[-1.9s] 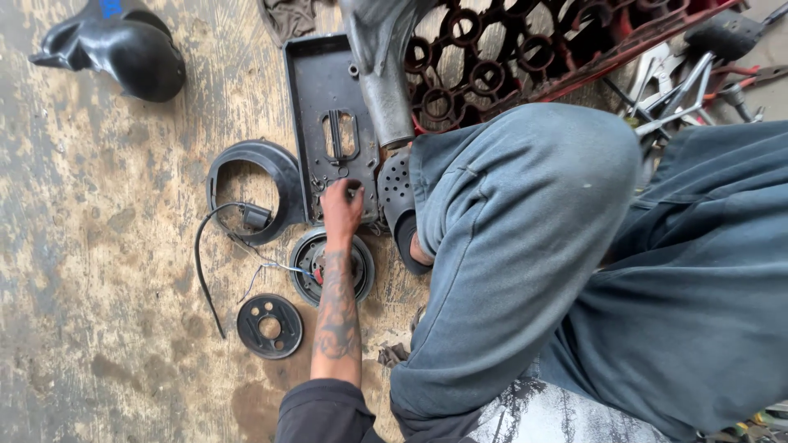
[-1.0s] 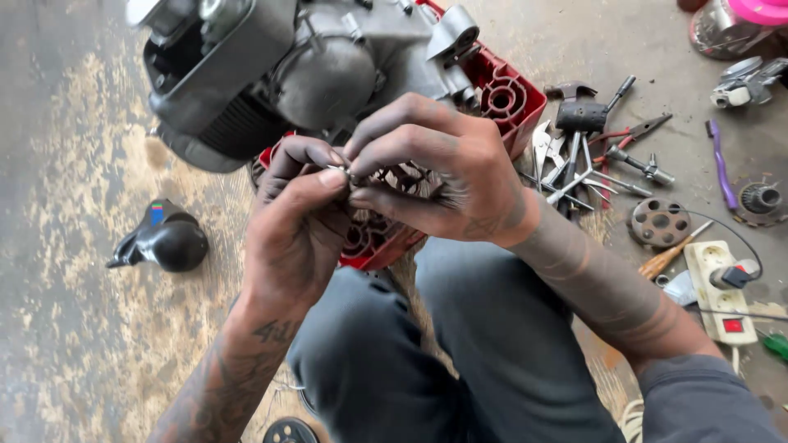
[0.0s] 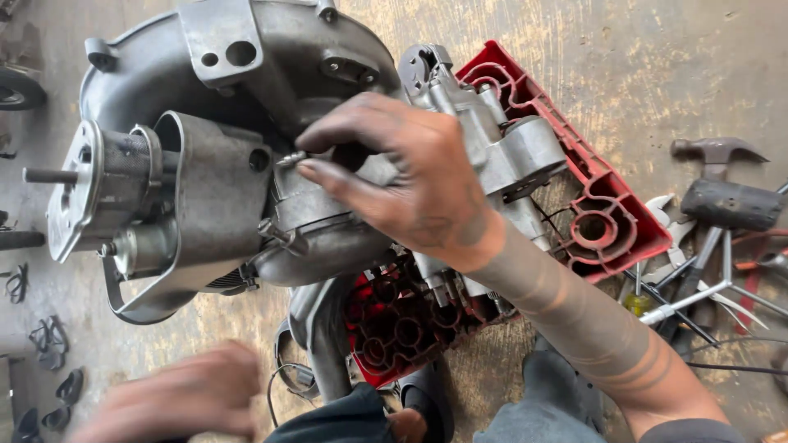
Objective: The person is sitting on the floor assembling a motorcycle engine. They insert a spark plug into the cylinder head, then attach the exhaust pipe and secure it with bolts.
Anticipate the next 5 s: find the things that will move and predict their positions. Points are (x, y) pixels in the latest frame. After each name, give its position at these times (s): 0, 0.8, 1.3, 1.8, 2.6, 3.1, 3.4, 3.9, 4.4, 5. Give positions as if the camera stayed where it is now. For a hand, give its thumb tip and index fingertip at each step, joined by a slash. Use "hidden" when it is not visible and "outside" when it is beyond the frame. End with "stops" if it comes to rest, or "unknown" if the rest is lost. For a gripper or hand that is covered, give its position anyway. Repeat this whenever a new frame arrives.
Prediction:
small metal screw with spring: (292, 159) (281, 128) (268, 142) (278, 126) (293, 128) (292, 130) (478, 72) (648, 127) (625, 147) (636, 186)
grey metal scooter engine: (308, 178) (308, 178) (308, 178) (308, 178) (308, 178) (308, 178) (308, 178) (308, 178) (341, 134) (360, 137)
red plastic crate: (492, 228) (492, 228) (492, 228) (492, 228) (492, 228) (492, 228) (492, 228) (492, 228) (470, 237) (471, 234)
left hand: (249, 435)/(262, 401) (76, 273)/(64, 264) (88, 253)/(71, 240) (101, 250)/(86, 241) (101, 245)/(90, 236) (131, 247)/(115, 240) (121, 304)/(147, 264) (238, 330)/(213, 303) (301, 317)/(315, 309) (295, 295)/(308, 281)
right hand: (305, 172)/(308, 145) (292, 134)/(291, 111) (276, 152)/(275, 132) (281, 140)/(281, 118) (298, 143)/(297, 122) (311, 136)/(308, 116) (495, 75)/(499, 60) (667, 115)/(677, 104) (644, 146)/(644, 139) (648, 189)/(648, 180)

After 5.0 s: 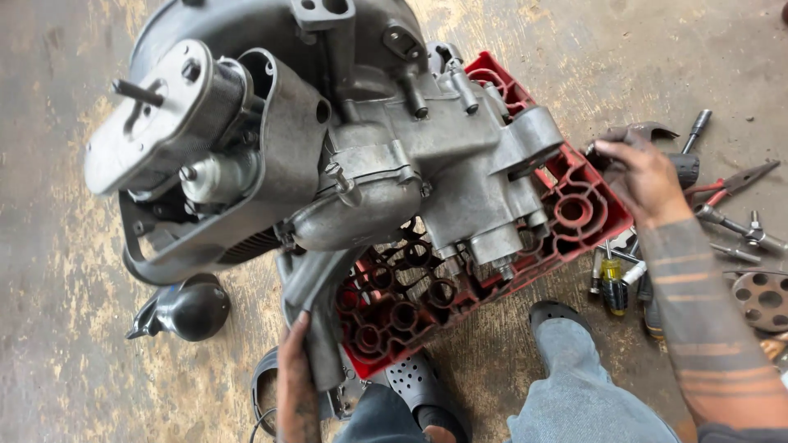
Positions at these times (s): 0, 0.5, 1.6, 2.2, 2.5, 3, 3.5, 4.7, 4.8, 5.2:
small metal screw with spring: (591, 150) (651, 126) (302, 128) (308, 123) (311, 121) (316, 117) (315, 118) (441, 196) (441, 176) (376, 75)
grey metal scooter engine: (355, 148) (335, 158) (365, 129) stops
red plastic crate: (464, 224) (465, 199) (457, 210) stops
left hand: (308, 312)/(316, 303) (294, 307)/(303, 297) (123, 246)/(92, 199) (138, 228)/(111, 192) (141, 225)/(109, 188) (137, 235)/(104, 195) (148, 237)/(108, 195) (415, 236)/(413, 217) (416, 265)/(412, 251) (379, 329)/(381, 306)
right hand: (601, 150)/(599, 143) (659, 131)/(660, 113) (322, 149)/(312, 122) (331, 133)/(319, 107) (330, 128)/(322, 109) (331, 123)/(332, 106) (333, 123)/(336, 116) (469, 207)/(475, 202) (464, 181)/(471, 183) (392, 89)/(402, 72)

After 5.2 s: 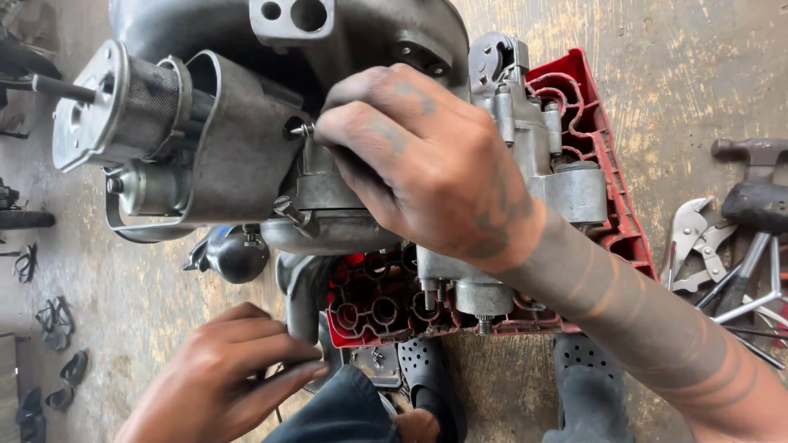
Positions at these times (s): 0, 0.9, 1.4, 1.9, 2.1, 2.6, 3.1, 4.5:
left hand: (314, 375)/(324, 349) (168, 240)/(104, 170) (183, 235)/(113, 165) (192, 241)/(110, 168) (203, 248)/(107, 170) (218, 274)/(70, 218) (236, 295)/(74, 273) (200, 198)/(210, 183)
right hand: (334, 141)/(331, 132) (326, 131)/(309, 111) (326, 133)/(310, 116) (331, 139)/(318, 120) (327, 149)/(304, 121) (293, 193)/(302, 173) (294, 240)/(292, 212) (240, 258)/(258, 148)

